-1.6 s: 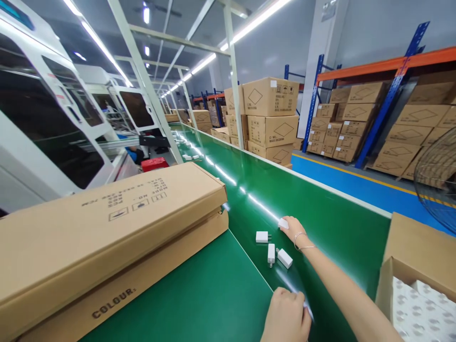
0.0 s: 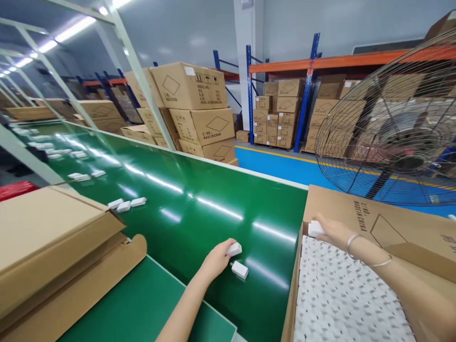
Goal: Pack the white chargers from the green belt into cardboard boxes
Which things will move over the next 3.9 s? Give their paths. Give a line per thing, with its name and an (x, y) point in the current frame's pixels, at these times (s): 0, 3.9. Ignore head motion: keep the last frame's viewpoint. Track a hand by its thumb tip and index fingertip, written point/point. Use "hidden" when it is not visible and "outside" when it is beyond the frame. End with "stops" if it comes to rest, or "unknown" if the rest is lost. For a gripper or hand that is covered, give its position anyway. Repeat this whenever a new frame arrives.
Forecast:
cardboard box full of chargers: (353, 290) outside
left hand: (226, 257)/(237, 247) outside/(318, 311)
right hand: (317, 236)/(310, 223) outside

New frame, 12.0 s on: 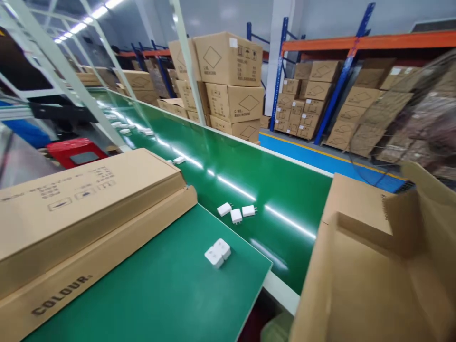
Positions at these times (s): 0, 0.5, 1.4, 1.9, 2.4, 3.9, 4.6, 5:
empty cardboard box with hinged lid: hidden (352, 298) (349, 239) (349, 239) (349, 239) (349, 239) (349, 239) (356, 278)
row of white chargers: (217, 253) (217, 253) (217, 253) (217, 253) (217, 253) (218, 283) (334, 270) (391, 320)
pair of white chargers: (230, 212) (230, 212) (236, 216) (236, 225) (204, 268) hidden hidden hidden
white charger: (249, 211) (249, 211) (256, 216) (258, 210) (242, 223) hidden hidden hidden

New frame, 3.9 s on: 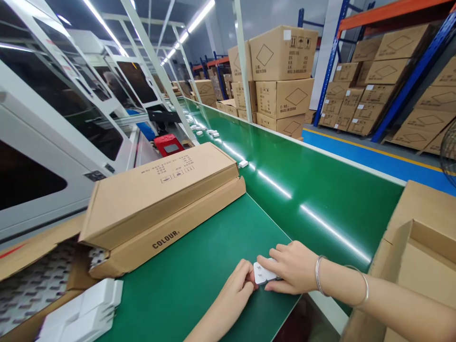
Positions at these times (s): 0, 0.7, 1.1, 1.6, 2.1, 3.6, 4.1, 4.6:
empty cardboard box with hinged lid: (424, 271) (424, 271) (435, 333) (369, 299) (371, 303) (377, 307) (382, 326) (382, 321)
row of white chargers: (264, 273) (418, 313) outside outside outside outside outside outside
left hand: (249, 282)/(252, 286) (326, 295)/(341, 309) (362, 308)/(381, 296) (328, 277)/(340, 271) (330, 275)/(337, 266) (329, 275)/(341, 265) (325, 278)/(340, 265) (325, 278)/(340, 268)
right hand: (266, 293)/(261, 260) (413, 262)/(381, 279) outside (427, 315)/outside (453, 329)/outside outside outside outside

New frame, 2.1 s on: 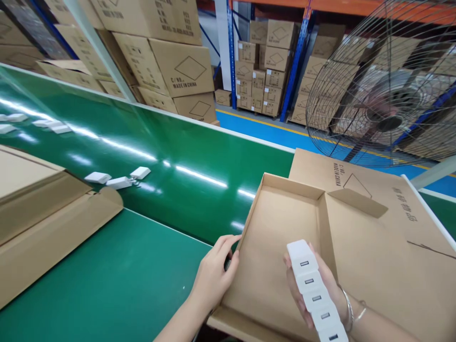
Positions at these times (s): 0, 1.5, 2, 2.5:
empty cardboard box with hinged lid: (284, 242) (287, 244) (289, 256) (287, 252)
row of white chargers: (316, 294) (305, 288) (291, 331) (304, 338)
right hand: (304, 242)/(290, 279) (302, 253)/(294, 275) outside/(290, 323) (307, 319)/(290, 291)

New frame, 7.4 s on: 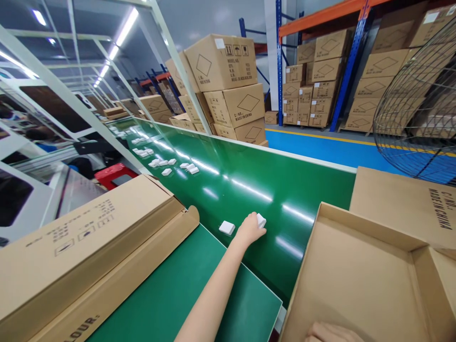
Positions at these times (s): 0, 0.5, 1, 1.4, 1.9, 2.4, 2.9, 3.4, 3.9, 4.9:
bunch of three white chargers: (260, 220) (230, 229) (239, 230) (330, 293) (324, 276) (328, 288) (341, 319) outside outside outside
left hand: (263, 228)/(259, 219) (222, 233)/(231, 228) (233, 237)/(238, 227) (302, 283)/(316, 282) (332, 296)/(336, 294) (289, 251)/(295, 245) (255, 270)/(262, 268) (280, 302)/(292, 296) (281, 302)/(290, 303) (284, 305)/(291, 301)

